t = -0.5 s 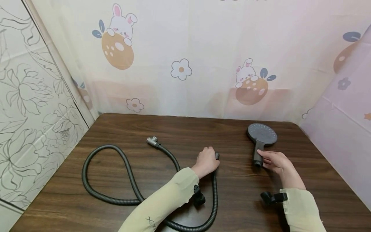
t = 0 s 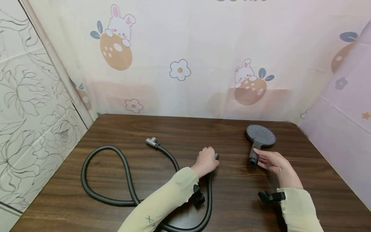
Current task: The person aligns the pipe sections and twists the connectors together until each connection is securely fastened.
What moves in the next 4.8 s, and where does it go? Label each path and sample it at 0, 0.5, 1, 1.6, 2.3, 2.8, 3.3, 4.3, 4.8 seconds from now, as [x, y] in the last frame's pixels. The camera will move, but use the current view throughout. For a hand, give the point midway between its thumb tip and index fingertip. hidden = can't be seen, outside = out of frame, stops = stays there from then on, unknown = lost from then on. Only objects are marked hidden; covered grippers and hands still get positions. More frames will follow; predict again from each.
gray handheld shower head: [259, 141] [256, 141] [253, 141] [253, 137] [253, 128] [252, 121] [249, 118] [247, 116] [245, 112]
left hand: [221, 159] [221, 158] [223, 156] [224, 157] [223, 158] [223, 159] [224, 157] [225, 154] [222, 150]
right hand: [264, 151] [257, 148] [255, 150] [249, 147] [245, 140] [244, 134] [241, 133] [238, 132] [236, 128]

